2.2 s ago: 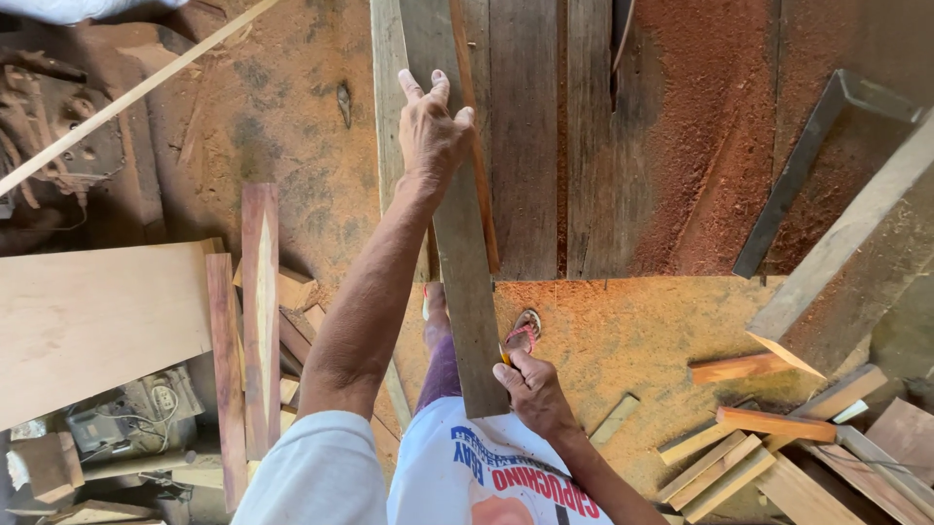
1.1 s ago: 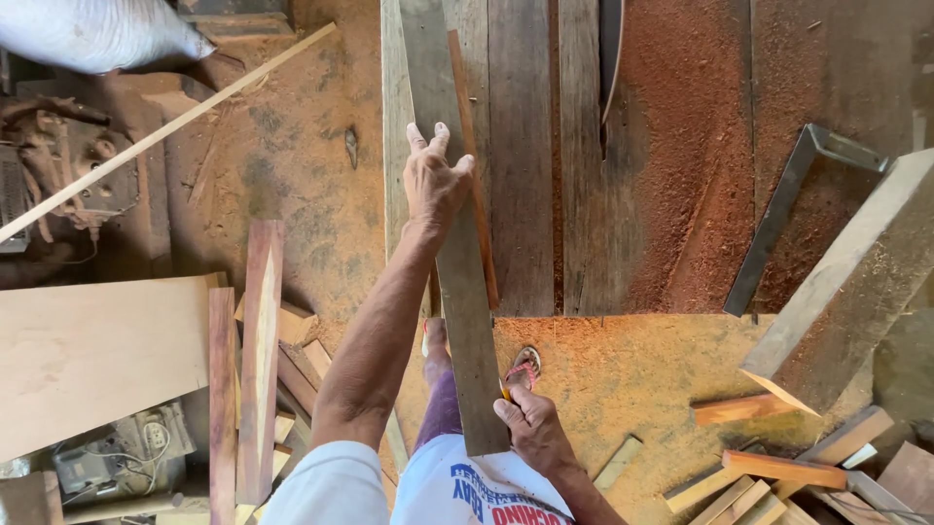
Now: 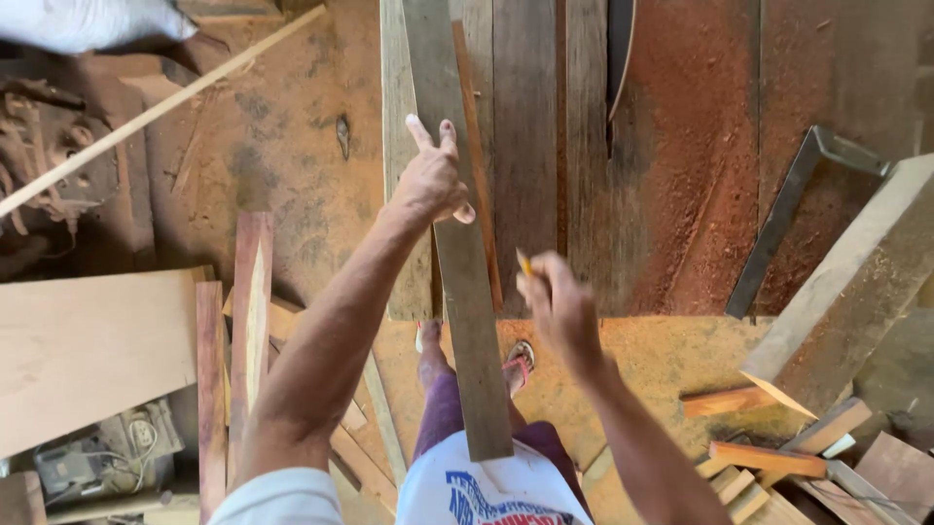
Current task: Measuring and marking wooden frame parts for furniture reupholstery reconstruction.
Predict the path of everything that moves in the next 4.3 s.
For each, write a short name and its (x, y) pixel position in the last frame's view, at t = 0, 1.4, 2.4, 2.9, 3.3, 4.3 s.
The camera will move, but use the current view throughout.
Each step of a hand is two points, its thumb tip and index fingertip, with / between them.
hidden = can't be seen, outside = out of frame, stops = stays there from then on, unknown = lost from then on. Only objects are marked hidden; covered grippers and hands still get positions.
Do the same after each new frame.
long grey wooden straightedge board: (455, 219) (457, 217) (738, 164) (745, 143) (745, 143) (788, 139)
yellow pencil: (525, 265) (527, 381) (707, 274) (780, 226) (780, 249) (780, 249)
reddish-brown wood piece: (479, 163) (479, 163) (479, 163) (470, 160) (532, 306) (631, 347)
left hand: (471, 223)/(437, 121) (472, 212)/(436, 110) (433, 293)/(436, 272) (502, 249)/(450, 211) (526, 376)/(534, 329) (603, 372)/(594, 344)
right hand: (526, 273)/(530, 269) (532, 391)/(535, 414) (709, 281)/(714, 294) (774, 235)/(784, 234) (549, 430)/(576, 357) (732, 301)/(731, 296)

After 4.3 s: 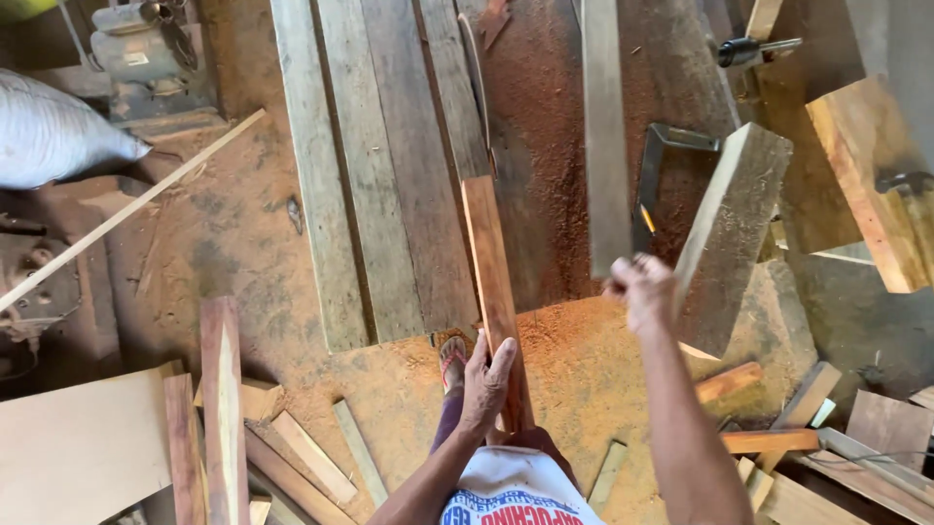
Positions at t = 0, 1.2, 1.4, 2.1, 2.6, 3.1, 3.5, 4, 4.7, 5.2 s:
reddish-brown wood piece: (496, 299) (500, 244) (501, 240) (499, 227) (496, 220) (495, 214) (496, 207) (496, 198) (495, 184) (493, 177)
left hand: (509, 343)/(506, 324) (518, 271)/(475, 220) (517, 270)/(475, 218) (516, 262)/(475, 208) (514, 257)/(473, 203) (512, 252)/(470, 199) (513, 246)/(471, 192) (513, 239)/(471, 184) (514, 223)/(472, 170) (510, 217)/(470, 163)
right hand: (618, 261)/(620, 259) (511, 352)/(528, 308) (511, 347)/(526, 306) (511, 340)/(526, 296) (509, 337)/(522, 291) (508, 330)/(521, 287) (508, 321)/(521, 277) (506, 311)/(522, 269) (505, 295)/(519, 255) (506, 285)/(519, 244)

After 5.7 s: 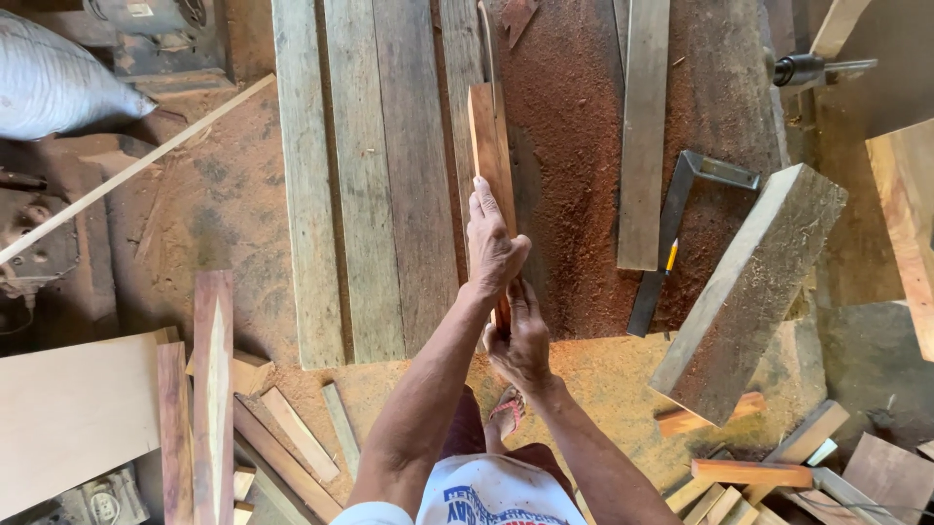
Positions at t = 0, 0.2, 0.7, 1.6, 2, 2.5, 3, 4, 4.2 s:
reddish-brown wood piece: (493, 203) (493, 198) (493, 186) (494, 188) (496, 186) (494, 176) (494, 167) (490, 149) (489, 141)
left hand: (512, 238)/(472, 177) (510, 234)/(472, 172) (510, 223)/(473, 161) (514, 238)/(471, 174) (517, 235)/(472, 174) (516, 227)/(472, 163) (514, 217)/(472, 153) (513, 195)/(469, 132) (511, 189)/(467, 125)
right hand: (502, 321)/(517, 277) (500, 314)/(518, 273) (500, 304)/(517, 261) (499, 332)/(526, 274) (518, 322)/(519, 276) (527, 308)/(516, 266) (524, 300)/(512, 254) (525, 278)/(514, 229) (523, 272)/(514, 229)

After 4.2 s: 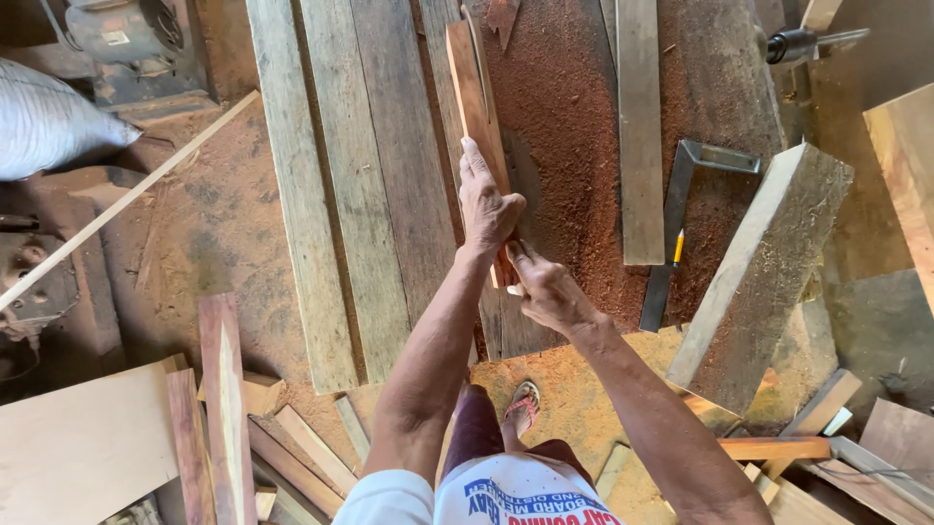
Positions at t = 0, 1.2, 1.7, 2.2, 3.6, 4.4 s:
reddish-brown wood piece: (483, 152) (479, 148) (480, 138) (476, 120) (478, 112) (477, 98)
left hand: (509, 198)/(459, 137) (484, 255)/(488, 222) (499, 258)/(492, 213) (500, 245)/(491, 201) (486, 231)/(487, 187) (486, 215)/(484, 171)
right hand: (527, 280)/(515, 238) (516, 262)/(510, 228) (508, 256)/(511, 215) (517, 239)/(514, 207) (565, 449)/(556, 430) (583, 477)/(576, 461)

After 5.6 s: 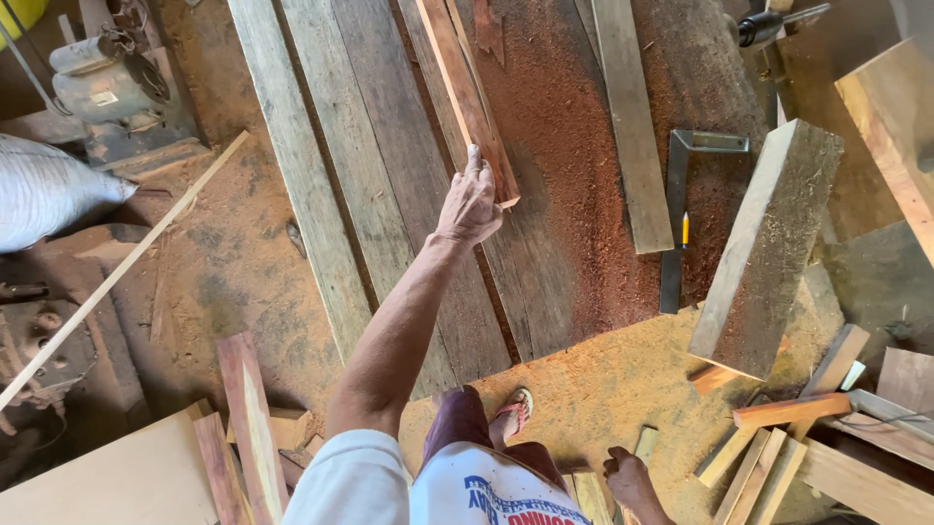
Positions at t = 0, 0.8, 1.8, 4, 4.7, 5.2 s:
reddish-brown wood piece: (466, 90) (454, 81) (455, 79) (403, 179) (420, 295) (404, 310)
thin reddish wood offcut strip: (482, 90) (473, 80) (475, 78) (505, 107) stops
left hand: (485, 205)/(480, 160) (477, 195)/(470, 153) (473, 184)/(469, 140) (394, 272)/(396, 257) (432, 390)/(458, 373) (427, 384)/(457, 393)
right hand: (608, 464)/(605, 455) (603, 464)/(600, 456) (625, 473)/(610, 468) unknown

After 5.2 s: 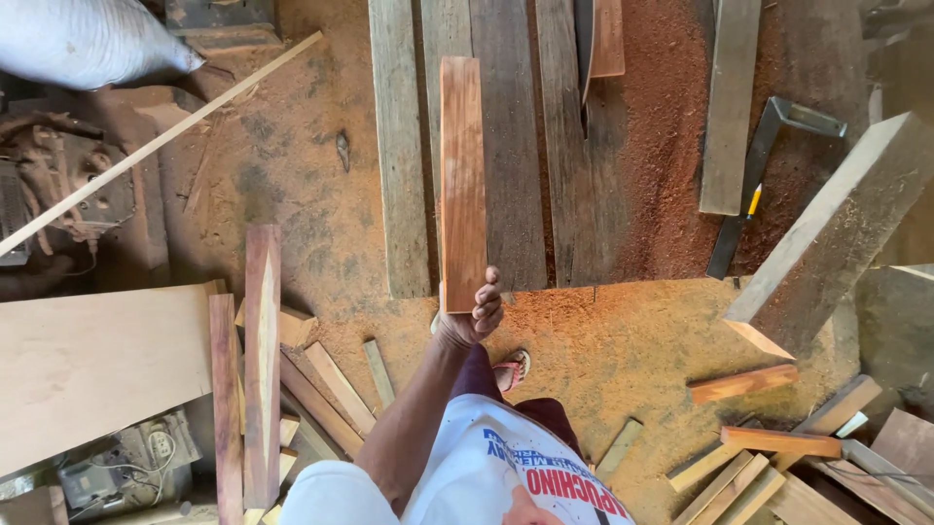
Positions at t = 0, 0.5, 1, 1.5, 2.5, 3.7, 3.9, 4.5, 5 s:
reddish-brown wood piece: (463, 185) (495, 212) (521, 238) (571, 246) (599, 259) (568, 271) (558, 276) (547, 277) (544, 260)
left hand: (461, 266)/(489, 277) (476, 282)/(506, 293) (512, 321)/(512, 326) (568, 379)/(559, 350) (618, 341)/(588, 293) (565, 326)/(564, 319) (560, 324)/(557, 313) (548, 327)/(555, 322) (554, 320)/(548, 310)

